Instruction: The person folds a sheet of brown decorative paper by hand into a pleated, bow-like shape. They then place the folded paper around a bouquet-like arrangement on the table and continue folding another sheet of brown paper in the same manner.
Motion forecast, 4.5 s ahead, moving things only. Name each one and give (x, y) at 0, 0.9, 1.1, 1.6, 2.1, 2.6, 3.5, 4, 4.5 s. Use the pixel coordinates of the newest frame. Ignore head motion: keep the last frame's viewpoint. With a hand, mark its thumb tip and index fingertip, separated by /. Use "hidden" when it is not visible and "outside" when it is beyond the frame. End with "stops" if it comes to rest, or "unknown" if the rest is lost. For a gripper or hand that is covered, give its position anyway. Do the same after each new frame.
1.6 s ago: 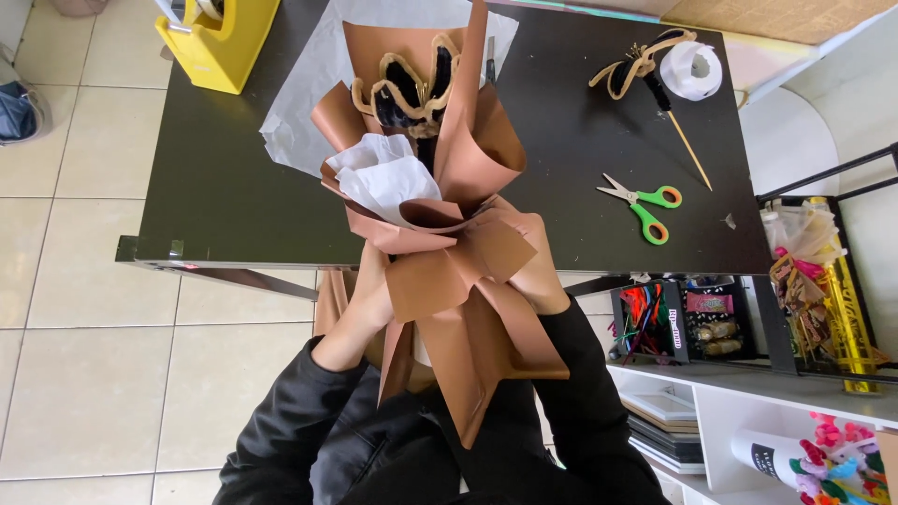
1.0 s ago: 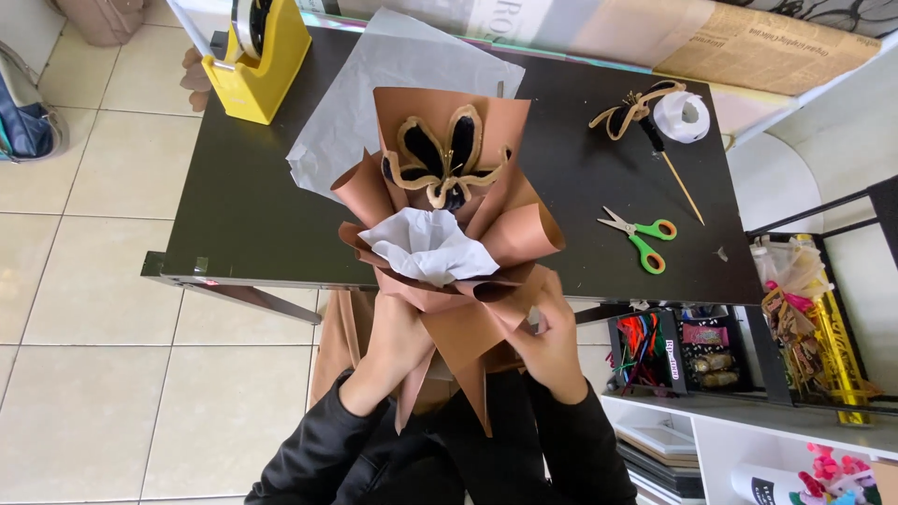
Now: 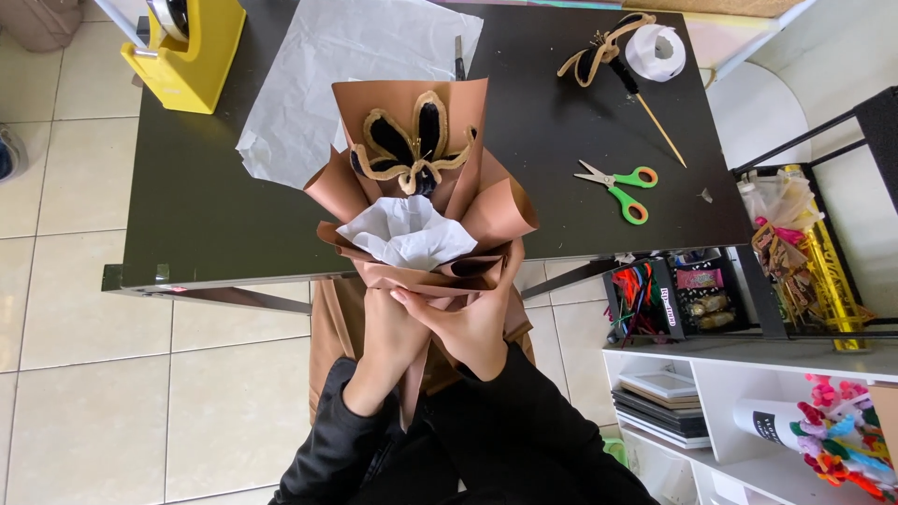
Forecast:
bouquet wrapped in brown paper: (418, 231) (371, 212) (383, 221) (374, 221) (378, 212) (395, 201) (449, 178) (497, 132) (501, 123)
pleated brown paper sheet: (456, 295) (429, 319) (431, 333) (420, 346) (429, 325) (446, 318) (480, 304) (648, 271) (658, 291)
left hand: (376, 295)/(384, 273) (381, 293)/(387, 272) (380, 289)/(386, 268) (376, 290)/(383, 269) (381, 288)/(386, 270) (438, 248)/(437, 232) (492, 237)/(477, 221) (550, 139)/(507, 133) (528, 115)/(478, 98)
right hand: (396, 292)/(499, 216) (463, 338)/(469, 293) (483, 306)/(515, 253) (431, 276)/(433, 270) (441, 252)/(438, 256) (450, 251)/(455, 221) (489, 229)/(505, 221) (644, 209)/(664, 188) (651, 218)/(674, 229)

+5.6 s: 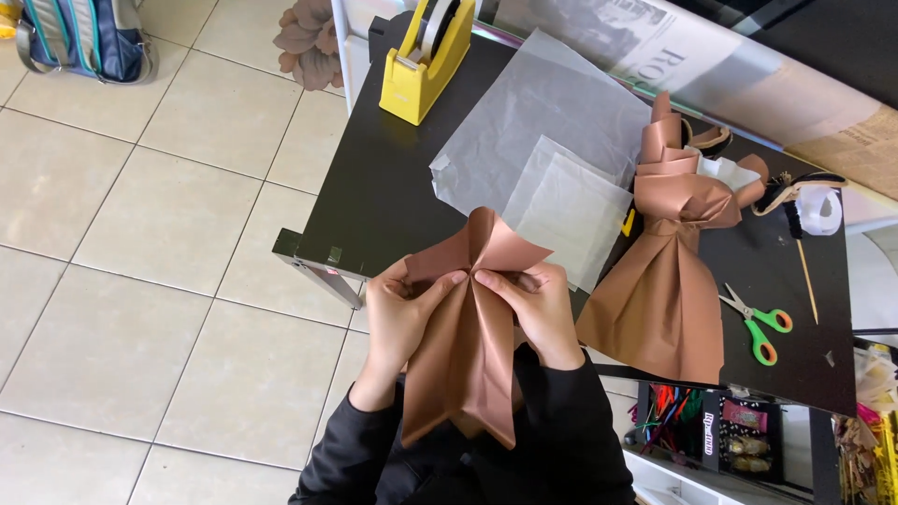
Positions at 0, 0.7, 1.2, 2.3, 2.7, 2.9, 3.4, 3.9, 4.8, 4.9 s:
pleated brown paper sheet: (466, 330) (456, 294) (467, 291) (492, 324) (488, 323) (487, 326) (490, 316) (496, 325) (496, 341) (495, 341)
left hand: (465, 273)/(450, 263) (435, 276)/(421, 266) (447, 274)/(428, 263) (464, 287)/(477, 279) (470, 283)/(457, 275) (486, 275)/(474, 271) (478, 283)/(465, 285) (493, 269)/(480, 265) (491, 286)/(499, 280) (490, 300)/(496, 289)
right hand: (475, 277)/(479, 261) (474, 287)/(486, 269) (484, 288)/(497, 273) (494, 278)/(504, 268) (495, 273)/(496, 265) (492, 274)/(490, 264) (489, 284)/(495, 265) (492, 283)/(497, 261) (491, 301)/(519, 263) (496, 303)/(517, 273)

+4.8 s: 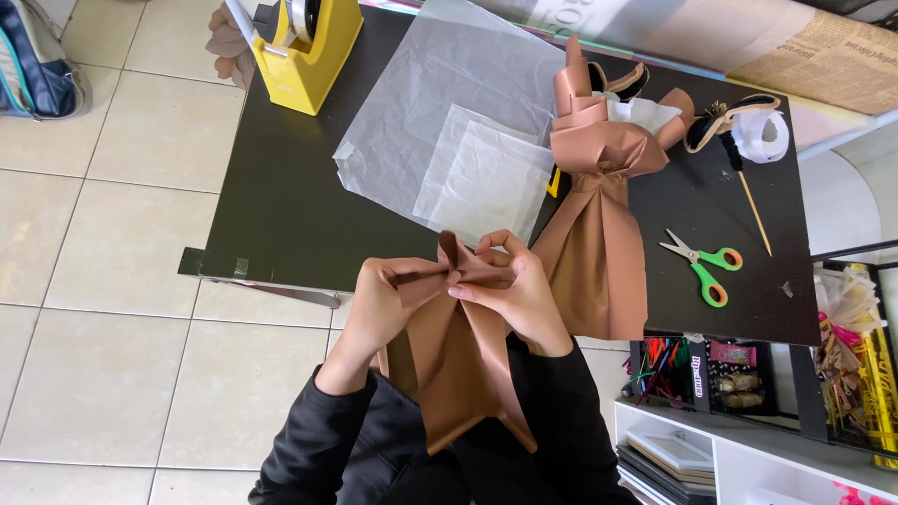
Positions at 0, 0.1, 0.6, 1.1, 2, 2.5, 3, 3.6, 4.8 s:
pleated brown paper sheet: (457, 337) (456, 337) (456, 337) (423, 280) (425, 290) (434, 293) (440, 293) (431, 267) (461, 335)
left hand: (449, 280)/(457, 274) (447, 296)/(452, 284) (450, 297)/(458, 288) (407, 231)/(380, 202) (418, 236)/(365, 291) (422, 243)/(408, 263) (429, 246)/(389, 292) (417, 227)/(403, 229) (455, 299)/(449, 304)
right hand: (451, 295)/(479, 254) (457, 297)/(477, 265) (457, 305)/(483, 268) (478, 364)/(496, 335) (475, 361)/(447, 360) (504, 369)/(494, 356) (516, 353)/(509, 334) (489, 347)/(478, 348) (519, 364)/(525, 296)

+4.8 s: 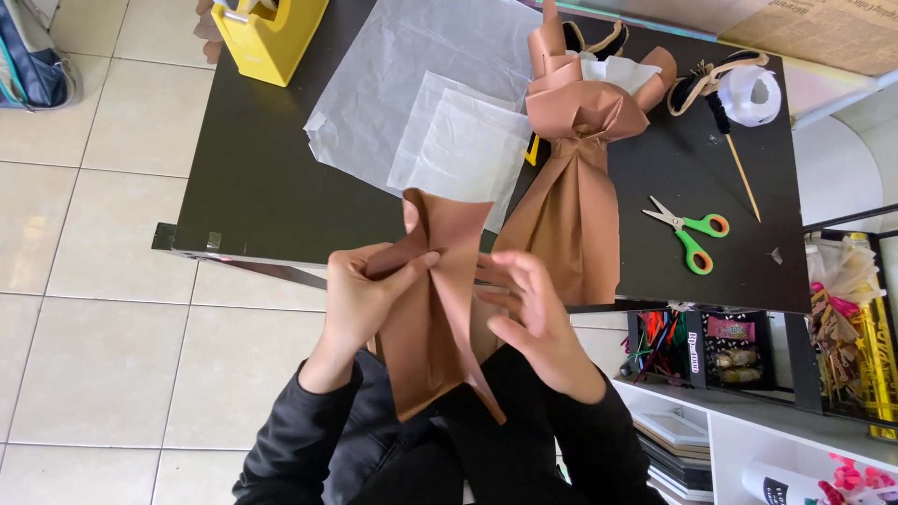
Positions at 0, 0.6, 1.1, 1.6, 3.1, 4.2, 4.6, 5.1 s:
pleated brown paper sheet: (432, 302) (446, 313) (438, 301) (428, 272) (433, 283) (447, 297) (450, 283) (472, 272)
left hand: (426, 265)/(419, 270) (444, 256)/(431, 252) (419, 263)/(416, 259) (400, 245)/(388, 240) (408, 247)/(413, 241) (437, 252)/(427, 255) (443, 252)/(444, 246) (418, 298)/(446, 267)
right hand: (484, 325)/(494, 259) (448, 265)/(453, 232) (450, 259)/(448, 243) (455, 243)/(458, 246) (456, 256)/(457, 252) (459, 257)/(463, 241) (448, 249)/(459, 233) (465, 233)/(493, 185)

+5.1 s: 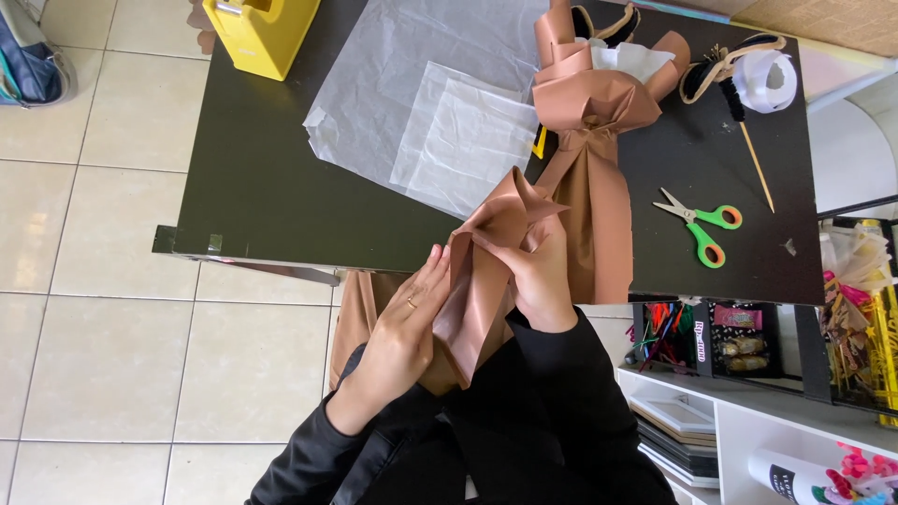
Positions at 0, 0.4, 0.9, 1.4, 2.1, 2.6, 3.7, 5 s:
pleated brown paper sheet: (480, 274) (507, 262) (494, 269) (474, 275) (473, 298) (460, 310) (443, 296) (430, 285)
left hand: (424, 301)/(453, 270) (411, 356)/(440, 317) (426, 357)/(420, 339) (399, 387)/(402, 372) (441, 315)/(439, 283) (433, 276)/(432, 257) (419, 248)/(405, 261) (409, 254)/(393, 250)
right hand: (472, 233)/(501, 183) (507, 216)/(518, 186) (500, 204)/(507, 181) (469, 217)/(454, 236) (498, 212)/(462, 211) (451, 267)/(456, 240) (444, 266)/(451, 244) (451, 259)/(456, 251)

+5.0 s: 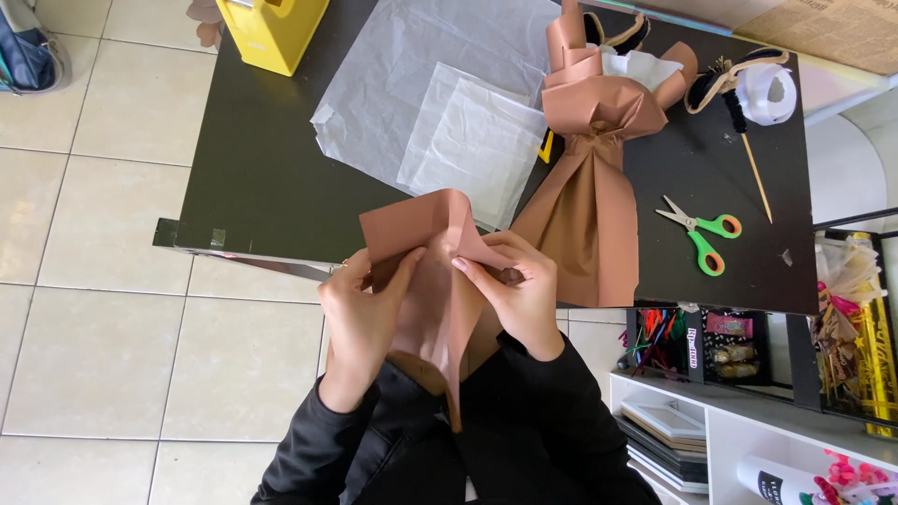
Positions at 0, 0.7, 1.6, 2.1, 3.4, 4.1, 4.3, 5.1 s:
pleated brown paper sheet: (438, 288) (459, 293) (451, 301) (458, 299) (462, 313) (462, 289) (448, 269) (397, 238)
left hand: (418, 256)/(402, 251) (450, 268)/(452, 265) (443, 243)/(432, 239) (447, 253)/(431, 266) (458, 289)/(449, 264) (457, 248)/(446, 252) (437, 227)/(431, 236) (370, 185)/(355, 181)
right hand: (460, 261)/(465, 254) (473, 263)/(474, 252) (460, 258)/(469, 236) (452, 264)/(463, 239) (461, 280)/(485, 264) (466, 259)/(465, 237) (465, 273)/(491, 230) (505, 334)/(514, 329)

